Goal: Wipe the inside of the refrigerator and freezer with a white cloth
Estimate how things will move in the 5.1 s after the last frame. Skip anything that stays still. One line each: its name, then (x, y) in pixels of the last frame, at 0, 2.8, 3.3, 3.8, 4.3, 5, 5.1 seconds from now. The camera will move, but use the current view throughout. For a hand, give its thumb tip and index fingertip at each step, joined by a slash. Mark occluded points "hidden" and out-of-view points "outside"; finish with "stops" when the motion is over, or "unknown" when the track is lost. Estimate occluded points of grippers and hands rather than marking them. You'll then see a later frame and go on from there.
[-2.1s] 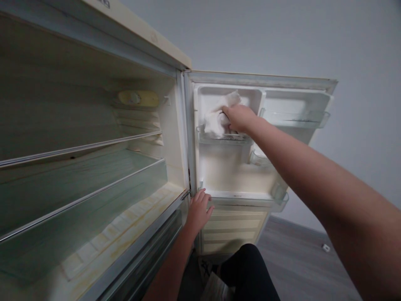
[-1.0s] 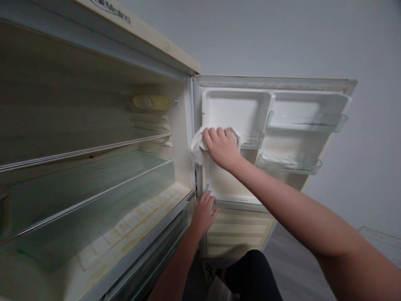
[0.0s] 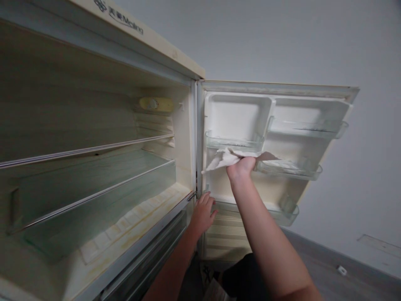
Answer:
white cloth: (232, 158) (284, 111) (291, 116) (285, 118) (294, 123) (266, 155) (262, 154)
right hand: (253, 145)/(234, 133) (277, 103)/(278, 112) (287, 122)/(292, 121) (284, 119)/(293, 123) (297, 132)/(297, 117) (271, 158)/(268, 152) (266, 155)/(266, 151)

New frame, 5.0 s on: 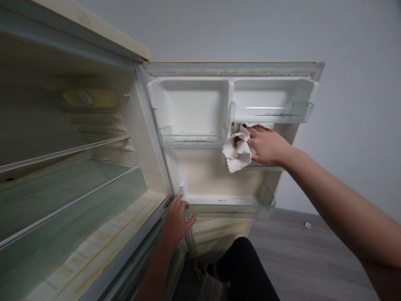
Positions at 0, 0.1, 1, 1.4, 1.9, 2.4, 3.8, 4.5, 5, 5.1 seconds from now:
white cloth: (239, 150) (235, 148) (252, 139) (245, 142) (235, 160) (235, 162) (240, 164) (245, 175) (344, 163) (293, 150)
right hand: (243, 153)/(241, 145) (238, 150)/(239, 144) (259, 145)/(249, 133) (241, 149)/(238, 148) (243, 160)/(242, 161) (234, 173)/(234, 164) (243, 183)/(235, 171) (268, 165)/(247, 162) (311, 168)/(311, 157) (279, 162)/(278, 155)

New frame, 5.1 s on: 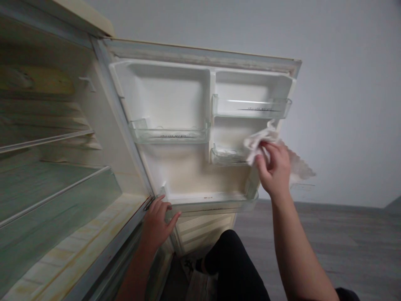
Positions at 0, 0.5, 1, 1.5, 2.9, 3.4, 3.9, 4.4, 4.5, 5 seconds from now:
white cloth: (273, 146) (256, 152) (236, 155) (232, 159) (178, 183) (196, 187) (235, 181) (224, 183) (213, 185) (181, 196)
right hand: (261, 158)/(259, 151) (257, 154)/(252, 160) (244, 159)/(234, 159) (224, 169)/(223, 153) (176, 188)/(168, 184) (203, 182)/(190, 185) (239, 174)/(233, 174) (221, 188)/(219, 187) (212, 190)/(209, 189) (176, 201)/(175, 197)

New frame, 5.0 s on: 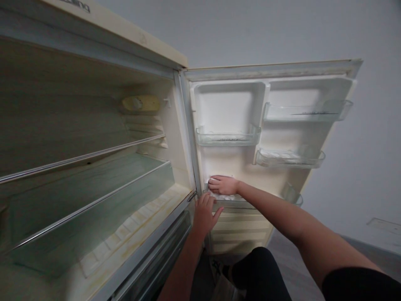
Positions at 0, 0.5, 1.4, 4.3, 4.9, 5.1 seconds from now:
white cloth: (219, 191) (228, 176) (211, 196) (219, 191) (278, 188) (291, 189)
left hand: (222, 207)/(216, 204) (219, 208)/(215, 193) (205, 208)/(199, 196) (205, 172)/(197, 159) stops
right hand: (215, 194)/(213, 191) (240, 175)/(232, 175) (207, 206)/(204, 194) (216, 191)/(214, 191) (286, 186)/(279, 184) (309, 192)/(302, 189)

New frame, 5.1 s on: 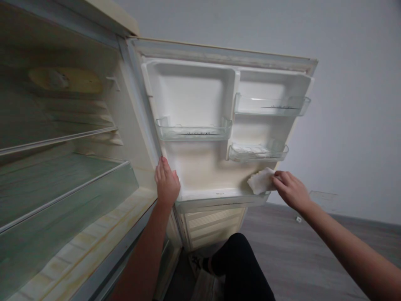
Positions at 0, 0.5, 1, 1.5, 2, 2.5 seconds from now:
white cloth: (261, 181) (274, 195) (273, 193) (204, 208) (185, 214) (191, 211)
right hand: (275, 182)/(270, 180) (263, 202)/(268, 199) (259, 200)/(263, 200) (198, 219)/(205, 217) (166, 225)/(162, 214) (194, 212)/(193, 212)

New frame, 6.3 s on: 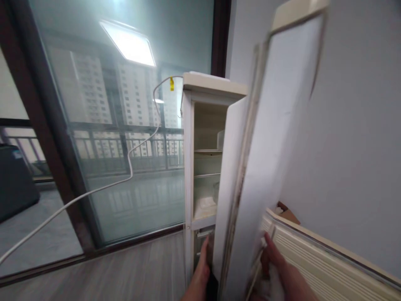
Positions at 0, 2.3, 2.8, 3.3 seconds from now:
white cloth: (273, 280) (249, 272) (260, 282) (271, 291)
white refrigerator door with clear shelves: (266, 163) (218, 144) stops
right hand: (256, 296)/(251, 240) (248, 277)/(246, 270) unknown

